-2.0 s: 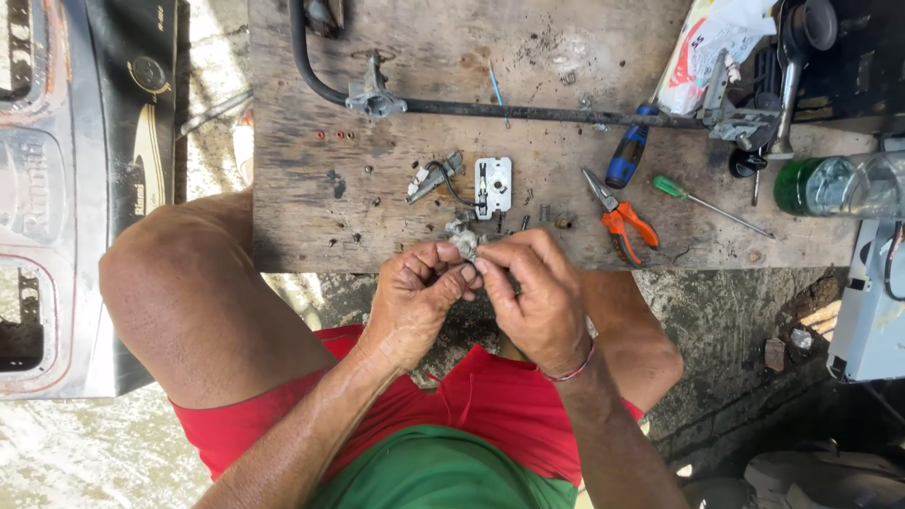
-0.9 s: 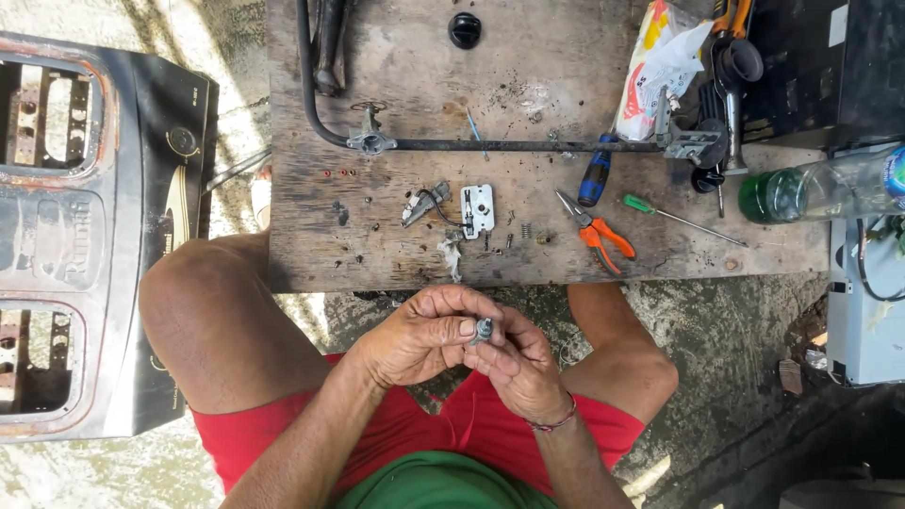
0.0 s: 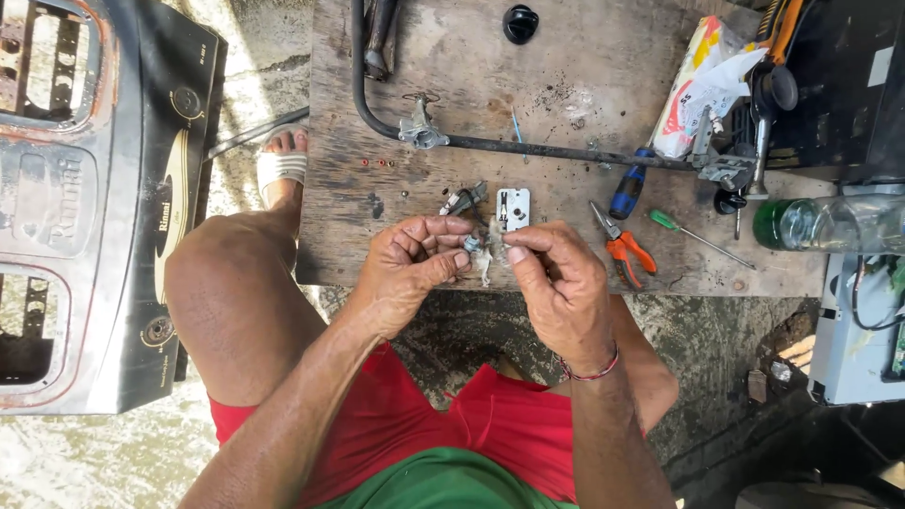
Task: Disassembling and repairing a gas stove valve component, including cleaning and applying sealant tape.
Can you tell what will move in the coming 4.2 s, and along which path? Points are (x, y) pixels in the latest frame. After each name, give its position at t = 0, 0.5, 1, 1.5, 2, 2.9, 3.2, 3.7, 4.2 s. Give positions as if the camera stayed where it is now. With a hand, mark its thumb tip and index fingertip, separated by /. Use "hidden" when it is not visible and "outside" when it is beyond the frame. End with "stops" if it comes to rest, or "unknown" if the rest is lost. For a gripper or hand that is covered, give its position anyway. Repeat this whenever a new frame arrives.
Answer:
small silver valve stem: (471, 243) (461, 254) (467, 254) (470, 261) (463, 263) (469, 254) (474, 249) (474, 258) (495, 267)
crumpled gray soiled tissue: (496, 243) (464, 251) (463, 254) (520, 247) (466, 257) (469, 250) (484, 247) (505, 256) (513, 258)
left hand: (470, 256)/(465, 226) (468, 258)/(467, 230) (466, 252)/(471, 232) (465, 255)/(475, 239) (473, 265)/(482, 253) (484, 271)/(471, 240) (485, 266)/(465, 246) (488, 265)/(471, 243) (503, 279)/(487, 252)
right hand: (518, 249)/(507, 240) (488, 268)/(475, 260) (493, 269)/(482, 260) (546, 260)/(532, 258) (496, 250)/(484, 254) (488, 259)/(486, 256) (483, 256)/(499, 268) (527, 257)/(517, 246) (523, 267)/(505, 266)

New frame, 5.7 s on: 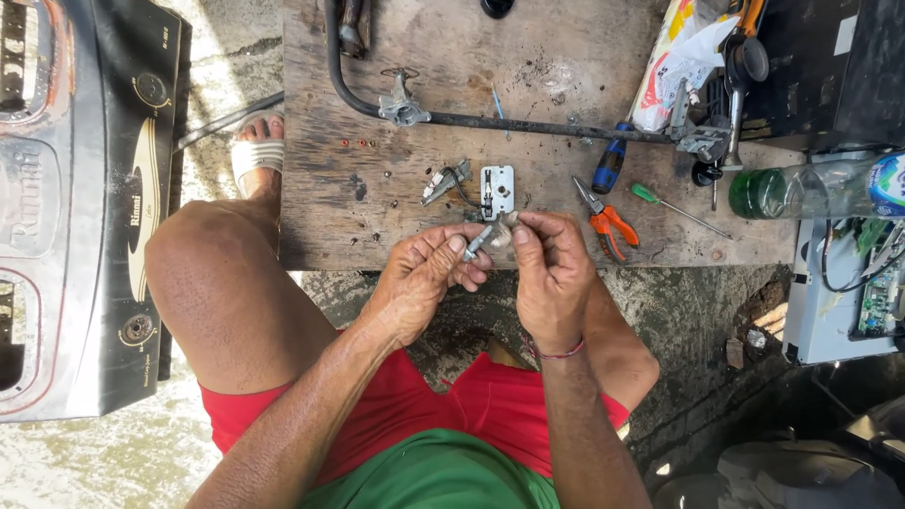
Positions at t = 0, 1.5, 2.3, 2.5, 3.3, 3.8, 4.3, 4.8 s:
small silver valve stem: (479, 242) (562, 263) (566, 245) (535, 270) (555, 232) (548, 216) stops
crumpled gray soiled tissue: (505, 226) (544, 175) stops
white tissue scrap: hidden hidden (458, 236) (458, 236) (458, 236) (458, 236) (470, 236) (549, 267)
left hand: (459, 233)/(480, 231) (513, 227)/(498, 161) (493, 271)/(491, 234) (504, 345)/(498, 320) (448, 285)/(439, 270) (451, 311)/(447, 288) (442, 353)/(448, 317) (455, 353)/(472, 308)
right hand: (521, 229)/(517, 221) (546, 266)/(551, 250) (562, 251)/(567, 239) (543, 279)/(541, 269) (544, 238)/(553, 236) (549, 243)/(545, 234) (475, 239)/(474, 231) (553, 264)/(559, 259)

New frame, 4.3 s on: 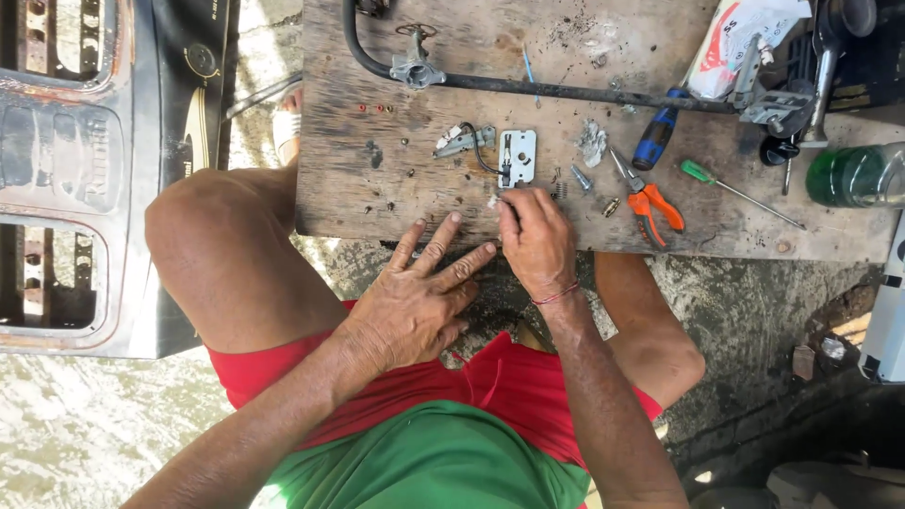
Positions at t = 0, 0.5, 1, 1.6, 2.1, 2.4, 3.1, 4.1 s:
white tissue scrap: (496, 204) (581, 240) (502, 283) (497, 279) (519, 259) (491, 286) (491, 287) (539, 270)
left hand: (461, 323)/(469, 287) (477, 325)/(497, 280) (472, 303)/(471, 285) (484, 307)/(487, 288) (483, 309)/(494, 298) (462, 293)/(474, 293) (484, 315)/(499, 301) (487, 315)/(497, 292)
right hand: (502, 207)/(500, 198) (587, 236)/(594, 231) (510, 274)/(490, 267) (508, 275)/(498, 264) (529, 262)/(522, 250) (500, 285)/(488, 273) (500, 286)/(494, 280) (551, 272)/(545, 262)

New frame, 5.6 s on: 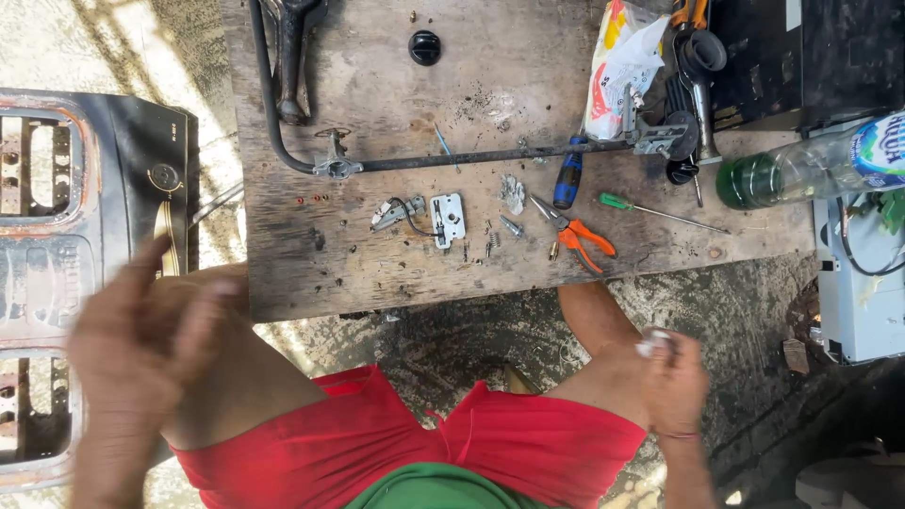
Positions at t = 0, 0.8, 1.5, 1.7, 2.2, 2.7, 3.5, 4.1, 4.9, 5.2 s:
white tissue scrap: (653, 344) (699, 349) (584, 291) (510, 274) (439, 297) (470, 308) (466, 299) (459, 305) (482, 299) (483, 300)
small metal coil spring: hidden (506, 98) (512, 197) (490, 248) (434, 286) (439, 295) (451, 296) (455, 292) (442, 280) (444, 284)
left hand: (214, 291)/(155, 232) (488, 119)/(499, 111) (512, 214)/(505, 200) (481, 256)/(487, 240) (429, 299)/(437, 288) (430, 294)/(436, 295) (442, 294)/(444, 298) (446, 290)/(452, 291) (436, 283)/(441, 269) (436, 280)/(443, 272)
right hand: (657, 344)/(663, 334) (697, 347)/(704, 333) (586, 297)/(606, 276) (523, 264)/(519, 250) (448, 288)/(444, 279) (479, 292)/(480, 290) (475, 295)/(478, 292) (476, 305)/(469, 304) (490, 298)/(496, 277) (491, 298)/(497, 283)

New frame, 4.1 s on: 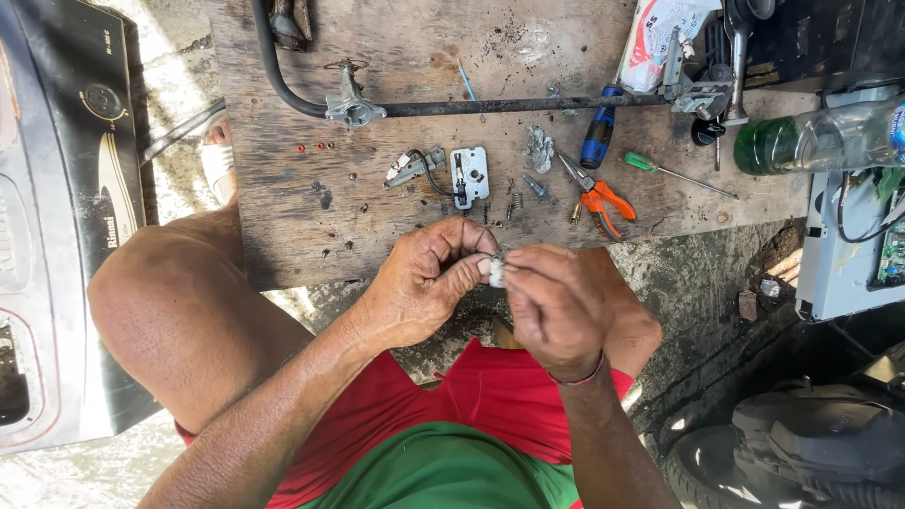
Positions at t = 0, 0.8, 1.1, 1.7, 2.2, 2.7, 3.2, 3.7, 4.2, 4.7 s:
white tissue scrap: (493, 271) (523, 268) (524, 268) (482, 262) (483, 260) (501, 276) (474, 266) (510, 257) (512, 261) (504, 261)
small metal coil spring: (498, 260) (487, 247) (489, 252) hidden hidden (483, 239) (483, 247) (499, 247) stops
left hand: (489, 258)/(494, 259) (480, 250)/(487, 235) (481, 247)/(488, 238) (478, 241)/(482, 238) (478, 236)/(483, 230) (472, 232)/(476, 228) (474, 234)/(479, 230) (487, 246)/(494, 234) (490, 248)/(496, 235) (488, 253)/(496, 243)
right hand: (512, 272)/(506, 272) (535, 266)/(539, 243) (532, 266)/(542, 251) (492, 259)/(488, 245) (498, 259)/(497, 246) (516, 275)/(516, 265) (488, 267)/(483, 258) (521, 253)/(517, 246) (521, 258)/(521, 249) (514, 258)/(520, 247)

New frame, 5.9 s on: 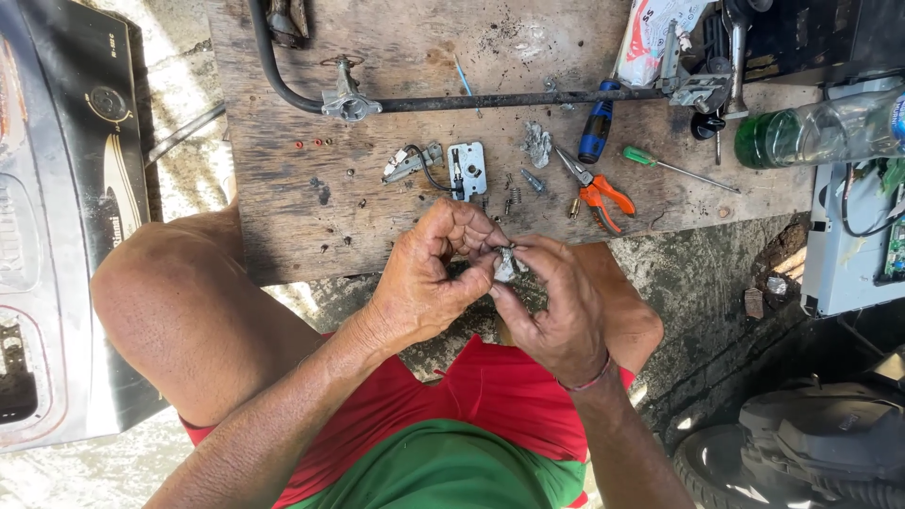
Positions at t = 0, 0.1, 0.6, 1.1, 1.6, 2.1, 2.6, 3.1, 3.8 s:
white tissue scrap: (505, 264) (506, 264) (512, 271) (517, 276) (522, 287) (526, 300) (519, 336) (514, 361) (511, 372)
small metal coil spring: (505, 252) (504, 253) (508, 259) (513, 265) (514, 284) (516, 305) (518, 327) hidden hidden
left hand: (492, 258)/(490, 234) (491, 259)/(489, 233) (497, 270)/(500, 247) (496, 274)/(509, 255) (508, 284)/(516, 279) (507, 306)/(524, 300) (514, 343)/(509, 321) (509, 377)/(507, 365) (493, 394)/(495, 367)
right hand: (500, 281)/(519, 249) (503, 278)/(518, 257) (516, 271)/(511, 273) (528, 272)/(526, 264) (529, 284)/(518, 288) (533, 301)/(521, 292) (537, 331)/(528, 326) (514, 352)/(503, 359) (518, 375)/(515, 384)

